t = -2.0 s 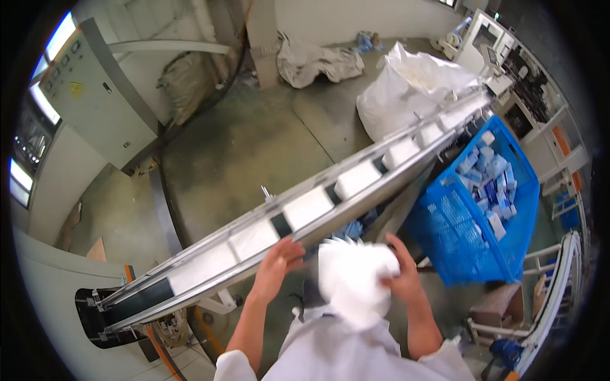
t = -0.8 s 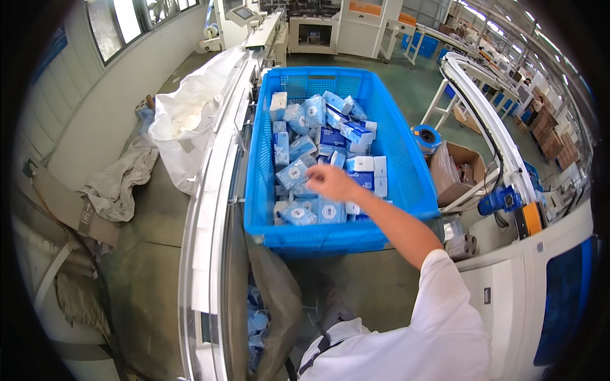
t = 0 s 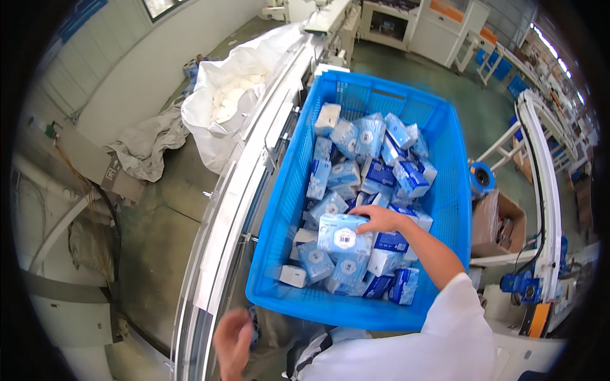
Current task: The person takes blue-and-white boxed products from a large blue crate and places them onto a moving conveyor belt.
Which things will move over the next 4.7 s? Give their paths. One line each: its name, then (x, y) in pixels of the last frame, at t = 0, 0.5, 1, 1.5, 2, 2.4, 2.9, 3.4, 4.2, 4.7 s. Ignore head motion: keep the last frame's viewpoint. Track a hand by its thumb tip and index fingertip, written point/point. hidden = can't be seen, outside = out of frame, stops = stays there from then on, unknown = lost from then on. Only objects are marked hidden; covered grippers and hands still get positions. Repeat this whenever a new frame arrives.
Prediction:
blue tissue pack wrapper: (344, 235) (330, 291) (270, 351) outside outside (365, 374) outside (363, 377) outside (252, 322)
left hand: (250, 329)/(239, 311) (320, 279)/(312, 264) (244, 346)/(260, 337) (265, 368)/(283, 366) (328, 378)/(343, 374) (349, 372)/(359, 364) outside/(352, 379) outside outside (261, 321)/(254, 320)
right hand: (357, 232)/(349, 214) (355, 265)/(344, 259) (289, 358)/(286, 341) outside outside (381, 374)/(385, 371) outside (382, 355)/(379, 356) outside/(346, 377) outside/(339, 367)

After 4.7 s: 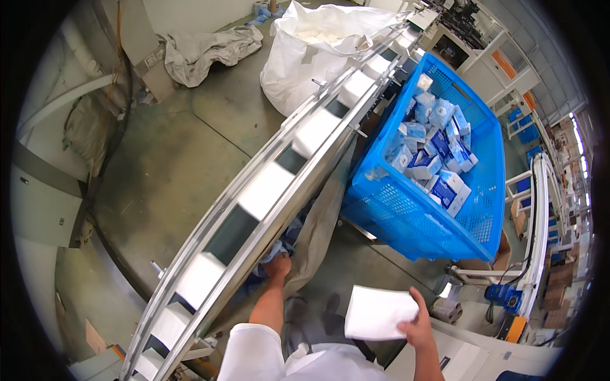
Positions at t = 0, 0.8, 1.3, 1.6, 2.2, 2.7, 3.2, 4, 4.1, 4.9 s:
white tissue stack: (380, 313) (390, 262) (391, 298) (381, 324) (346, 317) (320, 322) (298, 249) (299, 156) (281, 142) (333, 113)
left hand: (286, 252)/(274, 250) (379, 301)/(366, 277) (377, 329)/(366, 299) (368, 340)/(361, 316) (299, 337)/(290, 304) (237, 292)/(243, 276) (249, 265)/(257, 229) (275, 153)/(276, 148) (266, 159)/(265, 157) (285, 166)/(279, 165)
right hand: (398, 326)/(413, 291) (399, 289)/(433, 261) (398, 345)/(403, 329) (420, 339)/(411, 322) (376, 328)/(382, 276) (324, 317)/(335, 243) (321, 252)/(328, 188) (329, 96)/(306, 122) (321, 96)/(303, 118) (422, 165)/(436, 173)

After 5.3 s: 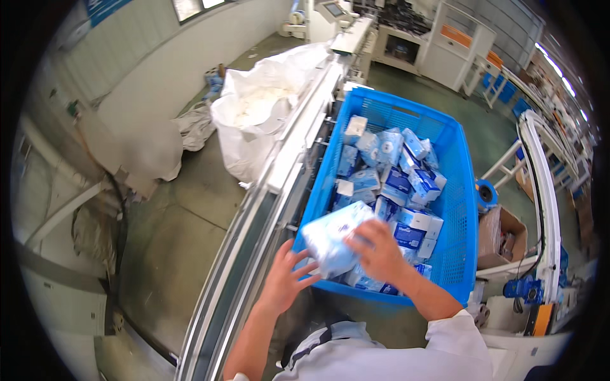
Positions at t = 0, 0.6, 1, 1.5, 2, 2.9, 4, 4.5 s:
blue tissue pack wrapper: (338, 238) (273, 350) (286, 368) (327, 379) (347, 372) outside (280, 323) hidden
white tissue stack: hidden hidden hidden hidden outside outside (314, 343) (338, 354)
left hand: (293, 258)/(292, 247) (252, 344)/(265, 337) (271, 356)/(287, 348) (298, 375)/(286, 360) outside outside (284, 325)/(284, 319) (278, 305)/(275, 300)
right hand: (359, 257)/(350, 241) (291, 352)/(284, 335) (303, 376)/(293, 377) (342, 367)/(343, 365) (355, 363)/(343, 368) (349, 373)/(348, 379) (329, 347)/(344, 318) (340, 368)/(342, 335)

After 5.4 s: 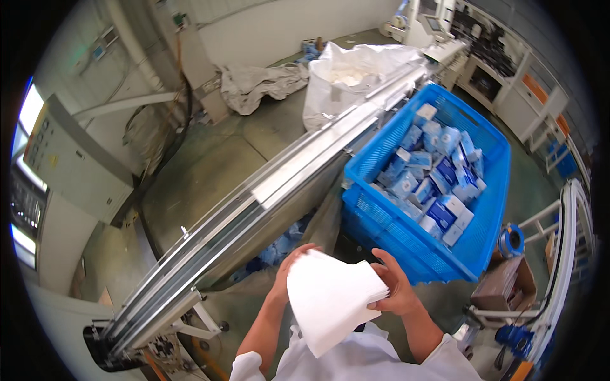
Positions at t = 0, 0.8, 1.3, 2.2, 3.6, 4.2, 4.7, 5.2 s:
white tissue stack: (332, 297) (247, 243) (252, 229) (305, 164) hidden hidden hidden hidden
blue tissue pack wrapper: (447, 208) hidden hidden (446, 207) (266, 224) (322, 280) (358, 315) (289, 297)
white tissue stack: hidden hidden hidden hidden hidden hidden (367, 346) (341, 305)
left hand: (299, 252)/(314, 249) (225, 240)/(231, 220) (218, 223)/(225, 204) (253, 199)/(253, 200) (253, 211)/(266, 212) (309, 264)/(327, 267) (355, 338)/(360, 330) (313, 320)/(316, 303)
right hand: (366, 305)/(374, 248) (329, 217)/(329, 204) (273, 186)/(260, 191) (433, 214)/(431, 204) (372, 206)/(376, 187) (342, 288)/(338, 284) (352, 306)/(347, 307) (354, 321)/(362, 281)

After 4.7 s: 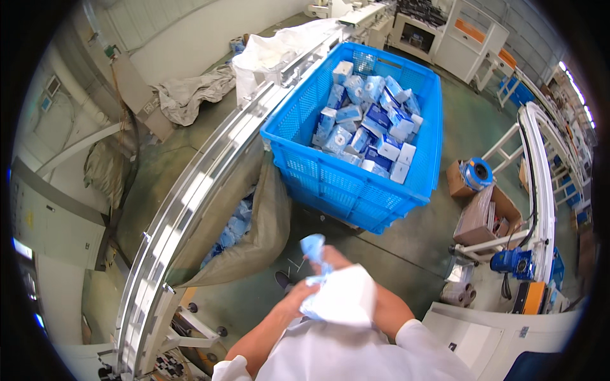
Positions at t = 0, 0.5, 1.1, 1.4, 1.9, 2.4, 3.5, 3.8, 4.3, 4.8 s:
blue tissue pack wrapper: (315, 262) (237, 256) (262, 232) hidden hidden hidden hidden hidden hidden hidden
white tissue stack: (344, 297) (299, 258) (291, 241) (289, 251) (321, 251) (295, 266) (201, 231) (184, 211) (210, 175) hidden
blue tissue pack wrapper: (406, 155) (406, 155) (406, 155) (406, 155) (406, 155) (406, 155) hidden hidden (394, 150) (348, 125)
left hand: (318, 286)/(325, 279) (266, 273)/(265, 256) (264, 226)/(261, 225) (269, 234)/(266, 240) (235, 251)/(233, 253) (241, 213)/(271, 209) (158, 220)/(165, 207) (170, 217)/(177, 211) (172, 206)/(173, 205) (259, 137)/(262, 138)
right hand: (311, 257)/(307, 260) (304, 263)/(303, 223) (281, 228)/(301, 204) (287, 241)/(305, 213) (318, 233)/(328, 188) (307, 255)/(301, 198) (202, 176)/(190, 193) (196, 172)/(197, 178) (385, 149)/(396, 137) (365, 117)/(357, 103)

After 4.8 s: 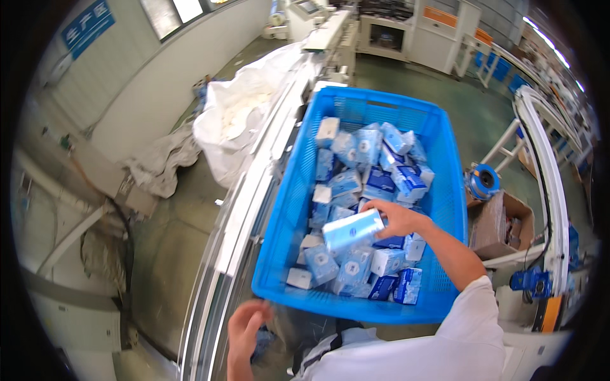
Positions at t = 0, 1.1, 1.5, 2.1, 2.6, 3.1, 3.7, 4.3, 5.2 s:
blue tissue pack wrapper: (354, 231) outside outside outside outside outside (228, 376) (253, 342) hidden
white tissue stack: hidden hidden outside outside outside outside (261, 373) (280, 346) (299, 353)
left hand: (258, 315)/(261, 306) (189, 377)/(191, 359) outside/(190, 368) outside outside outside outside/(249, 370) (264, 344)/(261, 340) (284, 365)/(279, 353)
right hand: (378, 234)/(364, 212) outside (245, 373)/(233, 372) (284, 375)/(286, 373) (301, 358)/(306, 361) (290, 355)/(293, 359) (260, 348)/(262, 342) (285, 351)/(300, 325) (317, 367)/(328, 342)

